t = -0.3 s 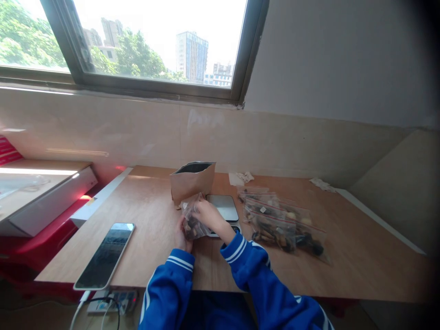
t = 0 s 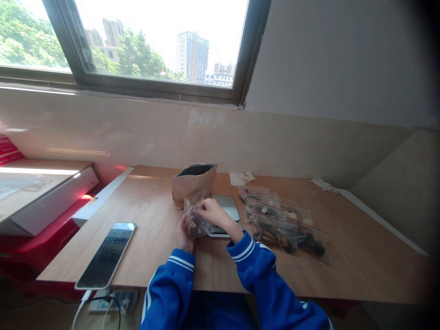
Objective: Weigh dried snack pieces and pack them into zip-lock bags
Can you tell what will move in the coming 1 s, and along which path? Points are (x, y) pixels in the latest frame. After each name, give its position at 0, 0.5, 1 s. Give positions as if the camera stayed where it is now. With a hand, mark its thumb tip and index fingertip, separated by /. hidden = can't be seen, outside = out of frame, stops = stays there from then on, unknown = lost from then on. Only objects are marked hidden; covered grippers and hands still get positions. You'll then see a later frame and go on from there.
left hand: (187, 215)/(194, 210) (194, 218)/(192, 209) (196, 218)/(195, 211)

